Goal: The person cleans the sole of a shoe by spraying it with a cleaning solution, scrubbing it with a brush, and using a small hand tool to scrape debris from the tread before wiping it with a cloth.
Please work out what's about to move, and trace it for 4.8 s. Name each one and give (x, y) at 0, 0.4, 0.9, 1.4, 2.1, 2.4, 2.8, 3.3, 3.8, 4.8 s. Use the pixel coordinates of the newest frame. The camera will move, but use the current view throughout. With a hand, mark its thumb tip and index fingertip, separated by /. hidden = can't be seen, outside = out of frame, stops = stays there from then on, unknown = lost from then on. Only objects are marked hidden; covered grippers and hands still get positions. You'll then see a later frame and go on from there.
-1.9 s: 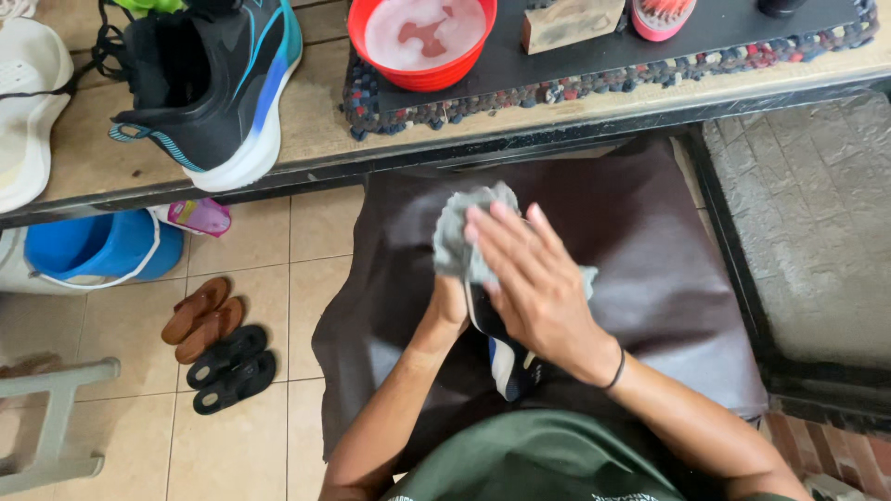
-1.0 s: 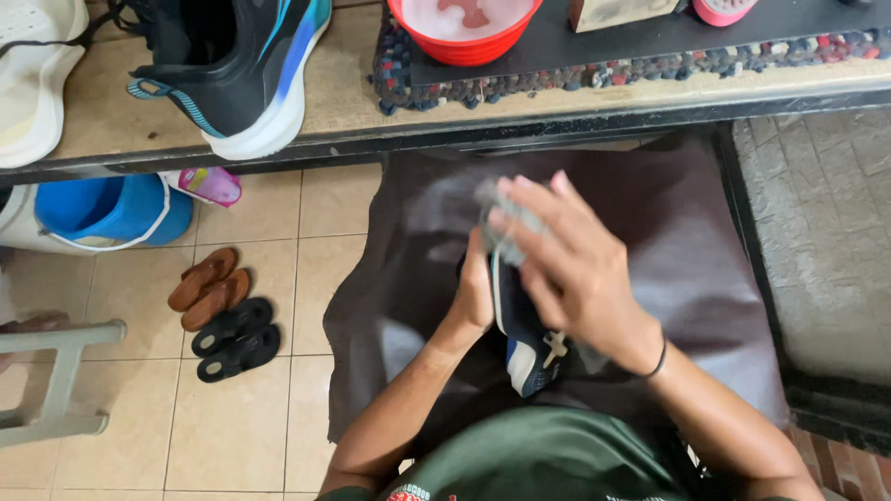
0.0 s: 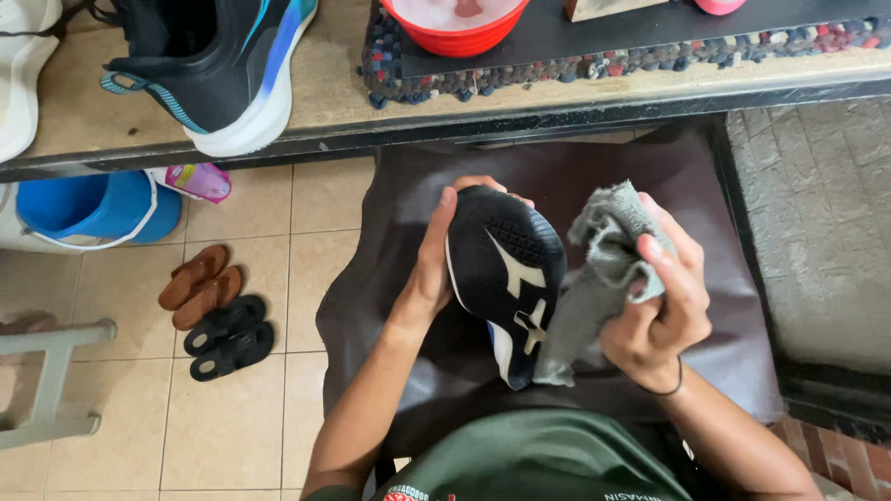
black sneaker with blue and white trim: (512, 281) (503, 284) (513, 278) (510, 277) (508, 284) (506, 287) (509, 284) (513, 267) (523, 271) (515, 256)
grey cloth: (601, 271) (520, 233) (496, 279) (491, 288) (528, 212) (523, 257) (542, 243) (531, 252) (537, 265) (506, 280)
left hand: (446, 190)/(506, 189) (472, 185)/(513, 181) (470, 182)/(519, 184) (469, 184)/(517, 186) (480, 179)/(509, 174) (469, 180)/(518, 182) (477, 176)/(522, 179) (470, 170)/(536, 183) (484, 172)/(541, 185) (468, 167)/(523, 182)
right hand: (609, 287)/(602, 244) (518, 275)/(521, 221) (509, 307)/(492, 280) (512, 297)/(486, 284) (541, 220)/(519, 195) (549, 273)/(515, 262) (554, 258)/(530, 232) (476, 294)/(454, 298) (504, 292)/(476, 291) (494, 310)/(468, 291)

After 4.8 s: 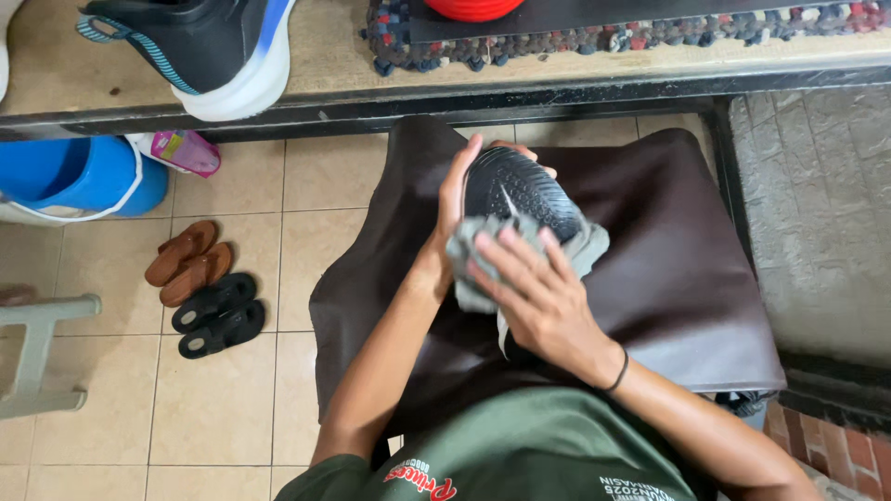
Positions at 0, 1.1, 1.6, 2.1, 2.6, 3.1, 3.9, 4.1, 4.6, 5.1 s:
black sneaker with blue and white trim: (521, 234) (541, 297) (502, 214) (609, 270) (551, 265) (544, 280) (544, 281) (543, 260) (548, 262) (560, 273)
grey cloth: (512, 257) (550, 220) (576, 300) (640, 139) (673, 155) (537, 248) (562, 197) (573, 275) (557, 305) (578, 349)
left hand: (474, 138)/(532, 155) (500, 175)/(563, 172) (320, 196)/(377, 145) (524, 356)/(519, 349) (515, 153)/(586, 159) (498, 156)/(573, 162) (508, 164)/(584, 176) (489, 144)/(575, 149) (497, 157)/(564, 156) (520, 173)/(577, 169)
right hand: (499, 289)/(473, 269) (559, 229)/(535, 185) (654, 222)/(600, 213) (682, 150)/(683, 180) (711, 162)/(667, 142) (563, 265)/(530, 227) (579, 212)/(549, 206) (587, 281)/(564, 284) (550, 327)/(557, 276) (569, 365)/(569, 312)

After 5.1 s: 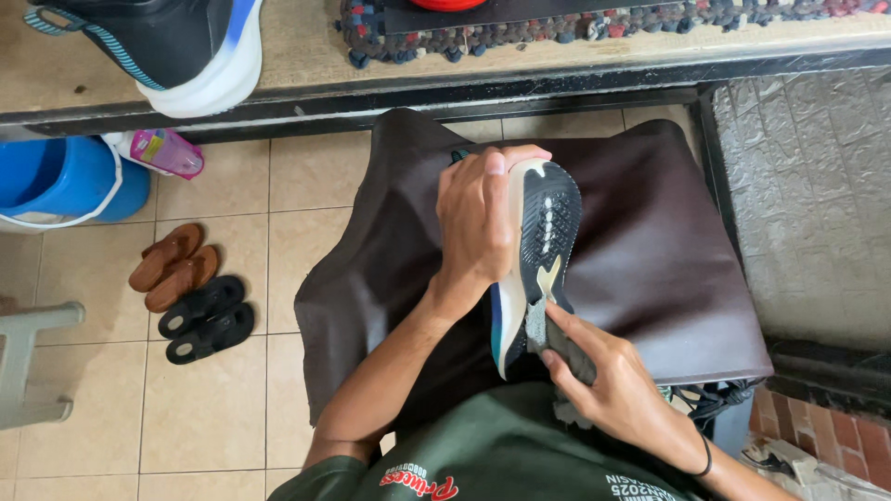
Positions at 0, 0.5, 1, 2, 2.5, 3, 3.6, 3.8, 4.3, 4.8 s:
black sneaker with blue and white trim: (533, 264) (543, 264) (512, 256) (523, 276) (538, 275) (495, 223) (454, 177) (480, 176) (530, 183) (553, 180)
grey cloth: (557, 341) (585, 349) (524, 303) (510, 258) (581, 241) (701, 235) (622, 311) (622, 318) (650, 326) (652, 329)
left hand: (489, 164)/(549, 159) (491, 156)/(555, 154) (452, 138)/(525, 153) (462, 147)/(524, 105) (487, 184)/(547, 122) (459, 194)/(472, 127) (281, 164)/(269, 102) (271, 161)/(263, 100) (285, 209)/(272, 122) (305, 174)/(308, 94)
right hand: (548, 357)/(547, 304) (590, 341)/(570, 318) (529, 325)/(522, 296) (527, 231)/(506, 209) (601, 195)/(593, 180) (711, 179)/(679, 179) (674, 213)/(570, 224) (644, 228)/(599, 215) (712, 243)/(665, 203) (724, 253)/(690, 204)

